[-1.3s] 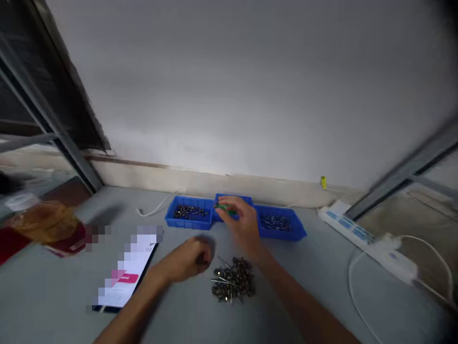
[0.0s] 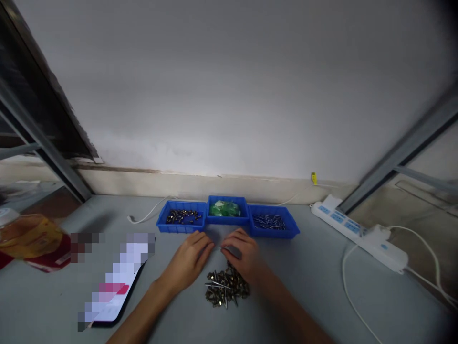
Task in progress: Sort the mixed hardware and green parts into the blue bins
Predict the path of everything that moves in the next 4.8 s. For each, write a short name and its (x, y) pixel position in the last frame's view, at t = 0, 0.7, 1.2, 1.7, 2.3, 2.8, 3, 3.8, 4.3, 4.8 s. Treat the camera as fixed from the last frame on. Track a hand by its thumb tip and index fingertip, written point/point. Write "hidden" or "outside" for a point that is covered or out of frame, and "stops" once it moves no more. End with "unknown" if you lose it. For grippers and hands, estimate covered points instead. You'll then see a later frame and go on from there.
short brass screw: hidden hidden hidden (206, 271) (212, 254) (202, 230) hidden hidden hidden hidden
left hand: (214, 245)/(215, 254) (223, 260)/(228, 262) (208, 275)/(219, 273) (202, 276)/(210, 267) (214, 259)/(211, 259) (202, 233)/(200, 235) (190, 224)/(192, 219) (215, 280)/(219, 282) (208, 264)/(214, 268) (212, 256)/(213, 258)
right hand: (223, 248)/(221, 250) (225, 243)/(226, 229) (295, 210)/(310, 206) (249, 229)/(245, 227) (235, 256)/(228, 254) (231, 263)/(228, 265) (230, 260)/(226, 262) (236, 238)/(235, 230) (237, 221)/(246, 211) (228, 229)/(227, 230)

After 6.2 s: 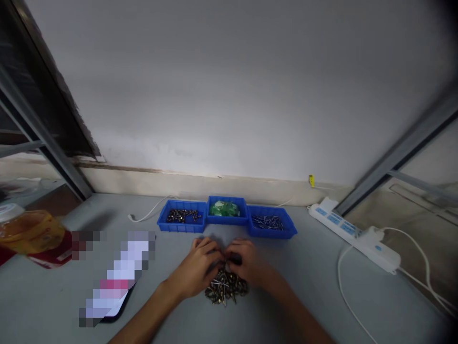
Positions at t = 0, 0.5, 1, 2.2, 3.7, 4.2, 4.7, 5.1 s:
long silver screw: hidden hidden hidden hidden (214, 269) (213, 264) (213, 243) (226, 241)
left hand: (219, 265)/(225, 266) (217, 266)/(230, 270) (216, 259)/(216, 262) (208, 252)/(218, 253) (207, 263)/(209, 267) (212, 266)/(213, 270) (210, 243)/(211, 244) (216, 250)/(218, 251)
right hand: (231, 262)/(223, 261) (240, 239)/(237, 227) (225, 204)/(230, 192) (244, 266)/(235, 262) (239, 248)/(242, 253) (221, 203)/(222, 202) (221, 246)/(222, 254) (235, 240)/(236, 243)

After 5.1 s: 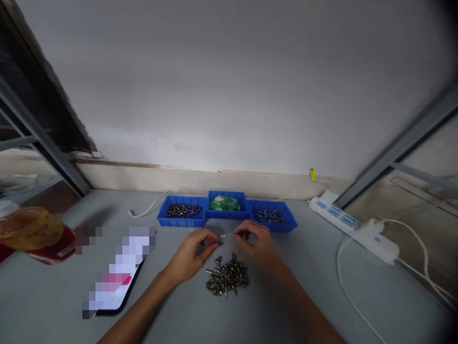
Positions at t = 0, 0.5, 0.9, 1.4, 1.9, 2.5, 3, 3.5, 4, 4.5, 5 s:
short brass screw: (220, 243) (220, 243) (217, 245) (210, 234) hidden hidden hidden hidden hidden hidden hidden
small dark part: hidden hidden hidden (223, 248) (228, 232) (236, 235) (214, 203) hidden hidden hidden hidden
small green part: hidden hidden hidden hidden hidden hidden hidden hidden hidden (235, 241) (219, 199)
left hand: (217, 243)/(218, 244) (217, 259)/(223, 262) (215, 246)/(217, 247) (209, 233)/(210, 233) (188, 213)/(191, 203) (218, 268)/(224, 266) (216, 255)/(214, 258) (219, 250)/(213, 250) (193, 219)/(197, 216) (212, 269)/(216, 268) (213, 262)/(213, 269)
right hand: (236, 234)/(236, 237) (256, 219)/(254, 217) (226, 251)/(222, 250) (228, 250)/(222, 251) (233, 236)/(228, 236) (242, 238)/(241, 229) (216, 204)/(214, 202) (240, 255)/(233, 254) (237, 255)/(232, 258) (238, 245)/(238, 232) (225, 202)/(229, 193)

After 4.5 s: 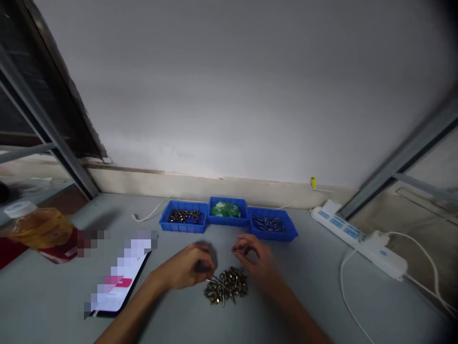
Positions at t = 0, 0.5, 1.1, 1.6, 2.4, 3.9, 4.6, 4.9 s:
small green part: (234, 248) (218, 205) hidden hidden hidden hidden hidden hidden
long silver screw: (217, 280) (215, 275) (217, 243) (220, 244) hidden hidden hidden hidden
long silver screw: hidden hidden (210, 280) (210, 280) (215, 280) (216, 247) hidden hidden
left hand: (211, 276)/(215, 275) (212, 269)/(212, 276) (208, 240)/(210, 245) (211, 244)/(213, 249) (210, 276)/(211, 274) (212, 246)/(213, 248) (210, 311)/(219, 280) (206, 291)/(213, 283)
right hand: (237, 252)/(237, 239) (225, 208)/(228, 200) (224, 239)/(224, 253) (228, 238)/(223, 254) (222, 244)/(222, 253) (220, 252)/(220, 257) (232, 231)/(229, 239) (227, 239)/(228, 248)

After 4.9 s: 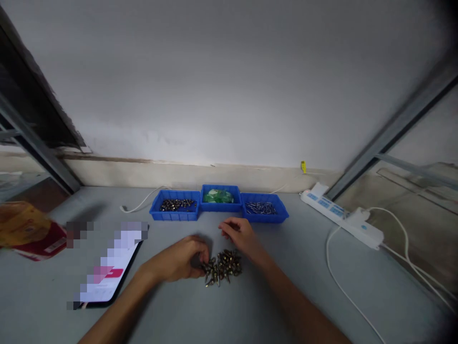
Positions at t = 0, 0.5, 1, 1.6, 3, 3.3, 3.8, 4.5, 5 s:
short brass screw: (204, 265) (204, 236) (204, 232) hidden hidden hidden hidden hidden hidden
short brass screw: hidden hidden hidden hidden (205, 262) (208, 246) (212, 242) (202, 224) hidden
left hand: (201, 275)/(207, 267) (204, 239)/(205, 239) (204, 229)/(207, 230) (188, 209)/(186, 192) (204, 265)/(206, 264) (208, 249)/(212, 249) (214, 248)/(213, 240) (205, 231)/(202, 229) (201, 246)/(201, 243)
right hand: (220, 224)/(221, 233) (214, 246)/(210, 246) (205, 266)/(202, 263) (199, 302)/(202, 291) (215, 225)/(212, 227) (218, 243)/(215, 243) (214, 244)/(213, 250) (213, 253)/(209, 252) (211, 259)/(207, 259)

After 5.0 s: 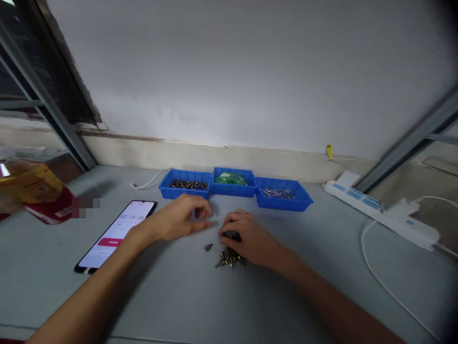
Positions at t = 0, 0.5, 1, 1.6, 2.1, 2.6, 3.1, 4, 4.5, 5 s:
short brass screw: (208, 247) (208, 247) (216, 231) (216, 223) (223, 218) hidden hidden hidden hidden hidden
small green part: hidden (230, 222) (235, 214) (221, 172) hidden hidden hidden hidden hidden hidden
short brass screw: hidden hidden hidden hidden hidden hidden (234, 236) (228, 215) hidden hidden
small metal fastener: hidden hidden hidden hidden hidden hidden hidden (237, 230) (233, 226) (234, 216)
left hand: (212, 221)/(211, 219) (209, 255)/(213, 253) (216, 234)/(216, 234) (219, 227)/(220, 227) (224, 221)/(223, 221) (221, 214)/(224, 214) (231, 239)/(239, 240) (229, 215)/(225, 215) (215, 204)/(218, 201) (232, 219)/(233, 219)
right hand: (222, 239)/(218, 239) (224, 224)/(233, 223) (232, 217)/(239, 222) (224, 168)/(225, 172) (241, 230)/(237, 227) (243, 242)/(235, 236) (242, 230)/(237, 234) (241, 231)/(236, 233) (239, 228)/(235, 228) (234, 217)/(234, 213)

